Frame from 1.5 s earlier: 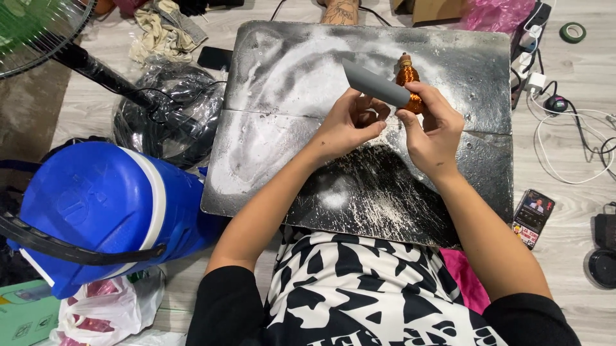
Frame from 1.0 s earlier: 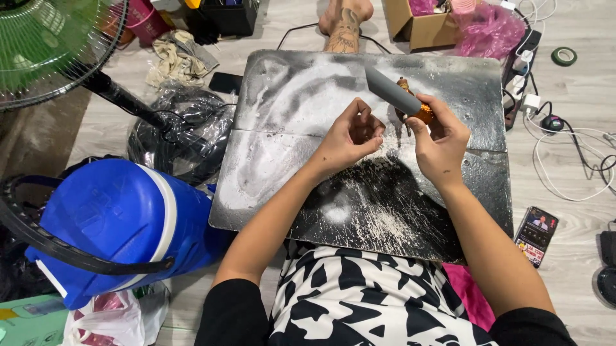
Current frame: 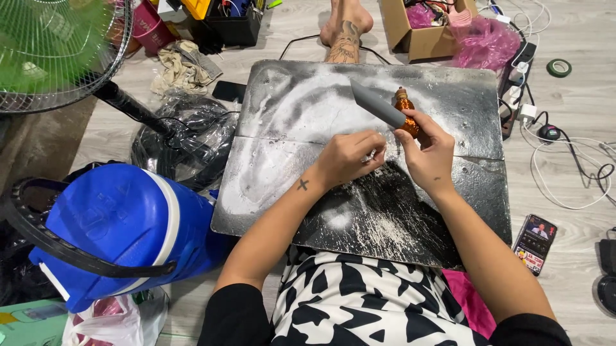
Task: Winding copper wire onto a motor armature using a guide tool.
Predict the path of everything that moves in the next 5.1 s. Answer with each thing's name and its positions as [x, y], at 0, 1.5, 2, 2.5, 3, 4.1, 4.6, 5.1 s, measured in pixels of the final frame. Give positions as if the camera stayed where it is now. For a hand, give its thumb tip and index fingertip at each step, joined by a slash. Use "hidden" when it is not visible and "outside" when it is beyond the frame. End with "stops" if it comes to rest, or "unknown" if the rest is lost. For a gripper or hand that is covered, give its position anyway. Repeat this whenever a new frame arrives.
gray plastic tube with copper wire coil: [383, 108] [380, 112] [397, 101] [380, 109] [381, 108] [470, 67] [490, 62] [494, 62]
left hand: [385, 148]/[384, 147] [380, 145]/[381, 142] [379, 147]/[380, 144] [381, 144]/[382, 139] [383, 144]/[381, 141] [372, 142]/[371, 132] [357, 131]/[354, 119] [354, 131]/[349, 119]
right hand: [394, 129]/[403, 110] [394, 132]/[403, 111] [408, 124]/[419, 105] [393, 130]/[402, 110] [395, 129]/[406, 110] [471, 97]/[483, 77] [488, 94]/[500, 77] [492, 95]/[503, 75]

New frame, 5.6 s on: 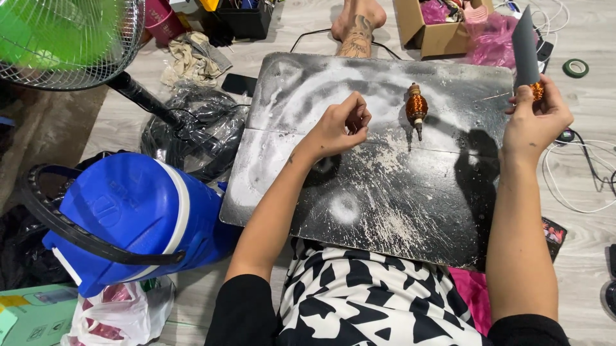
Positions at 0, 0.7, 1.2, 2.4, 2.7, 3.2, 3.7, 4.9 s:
gray plastic tube with copper wire coil: [526, 58] [518, 54] [409, 91] [396, 101] [398, 102] [431, 84] [520, 61] [541, 63]
left hand: [365, 131]/[360, 118] [357, 105]/[354, 99] [401, 129]/[408, 130] [389, 131]/[389, 139] [391, 132]/[393, 140] [399, 142]/[398, 146] [389, 138]/[390, 139] [381, 118]/[377, 119]
right hand: [523, 87]/[531, 73] [508, 86]/[518, 70] [417, 117]/[426, 100] [411, 123]/[422, 105] [412, 123]/[423, 105] [440, 113]/[444, 91] [516, 88]/[523, 75] [531, 86]/[522, 81]

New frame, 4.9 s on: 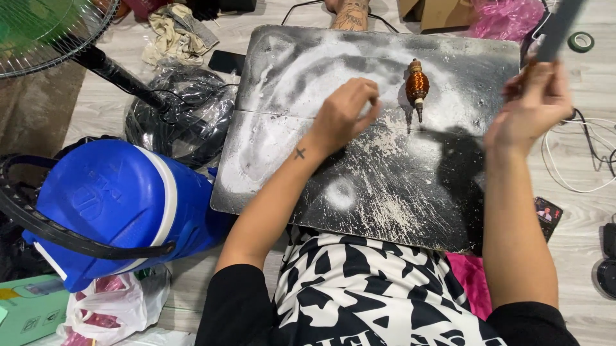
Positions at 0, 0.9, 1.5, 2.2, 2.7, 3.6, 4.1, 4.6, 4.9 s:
gray plastic tube with copper wire coil: [555, 34] [394, 83] [496, 61] [478, 62] [465, 63] [402, 71] [392, 77] stops
left hand: [379, 98]/[374, 99] [393, 121]/[393, 126] [389, 115]/[388, 121] [321, 71]/[322, 71] [415, 130]/[416, 128] [393, 115]/[399, 101] [387, 120]/[395, 101] [390, 124]/[398, 117] [390, 124]/[396, 119]
right hand: [543, 60]/[533, 54] [411, 108]/[420, 90] [488, 74]/[501, 58] [567, 68]/[549, 67] [460, 81]/[469, 66] [409, 101]/[419, 81] [403, 108]/[413, 85] stops

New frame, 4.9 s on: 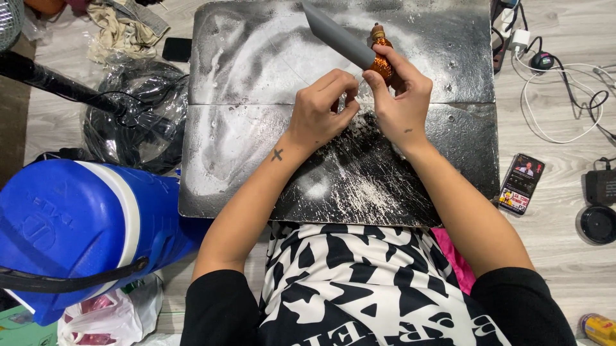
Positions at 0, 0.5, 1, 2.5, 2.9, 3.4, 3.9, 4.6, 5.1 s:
gray plastic tube with copper wire coil: [345, 42] [345, 40] [417, 17] [355, 47] [352, 51] [349, 57] [347, 53] [357, 40] [360, 38]
left hand: [353, 97]/[357, 92] [355, 99]/[360, 93] [361, 102]/[364, 102] [357, 89]/[337, 72] [356, 87]/[339, 66] [354, 90]/[342, 65] [350, 86]/[332, 66] [349, 84]/[327, 69] [357, 88]/[337, 75]
right hand: [365, 75]/[374, 46] [364, 72]/[376, 42] [416, 38]/[427, 16] [376, 69]/[386, 43] [374, 72]/[383, 45] [370, 76]/[380, 47] [369, 73]/[379, 44] [379, 61]/[391, 39] [380, 58]/[393, 38]

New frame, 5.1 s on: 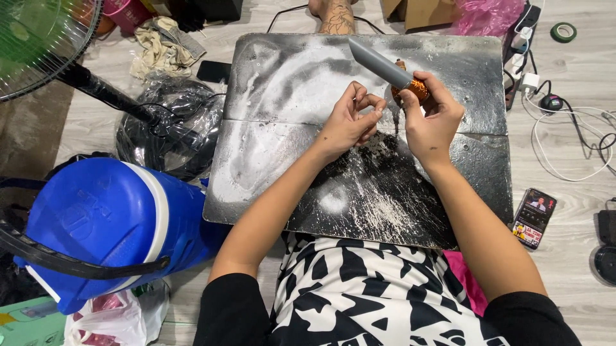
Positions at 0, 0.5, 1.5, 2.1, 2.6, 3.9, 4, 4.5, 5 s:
gray plastic tube with copper wire coil: [386, 69] [442, 43] [457, 37] [481, 31] [490, 28] [448, 37] [426, 48] [376, 74] [391, 65]
left hand: [379, 112]/[362, 99] [378, 112]/[359, 103] [374, 121]/[367, 107] [334, 96]/[321, 78] [313, 91]/[299, 74] [338, 75]/[340, 69] [373, 99]/[370, 93] [381, 108]/[375, 107] [380, 113]/[377, 106]
right hand: [402, 87]/[415, 71] [449, 70]/[461, 50] [470, 65]/[460, 61] [491, 61]/[480, 60] [494, 63]/[487, 57] [459, 64]/[456, 60] [439, 75]/[438, 65] [393, 97]/[393, 83] [408, 85]/[409, 74]

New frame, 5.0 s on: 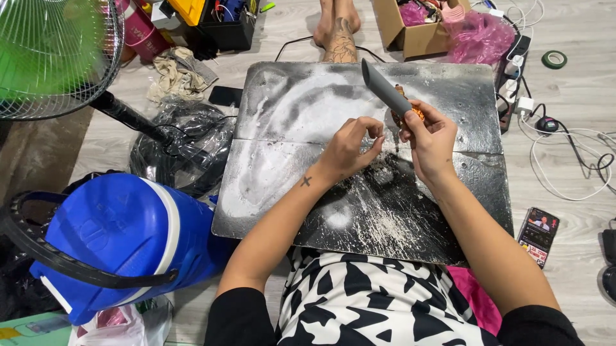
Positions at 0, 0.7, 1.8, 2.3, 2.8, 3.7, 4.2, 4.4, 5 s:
gray plastic tube with copper wire coil: [391, 94] [384, 105] [386, 103] [388, 96] [389, 96] [392, 95] [391, 96] [392, 96] [397, 92]
left hand: [381, 137]/[378, 130] [381, 139]/[375, 122] [375, 134]/[369, 112] [378, 135]/[369, 116] [380, 140]/[377, 115] [377, 130]/[378, 104] [375, 136]/[382, 104] [371, 138]/[383, 109] [377, 128]/[375, 108]
right hand: [407, 112]/[407, 102] [402, 121]/[409, 104] [402, 118]/[408, 103] [401, 113]/[409, 98] [403, 113]/[414, 99] [407, 111]/[418, 98] [406, 111]/[417, 98] [407, 112]/[418, 98] [410, 110]/[422, 95]

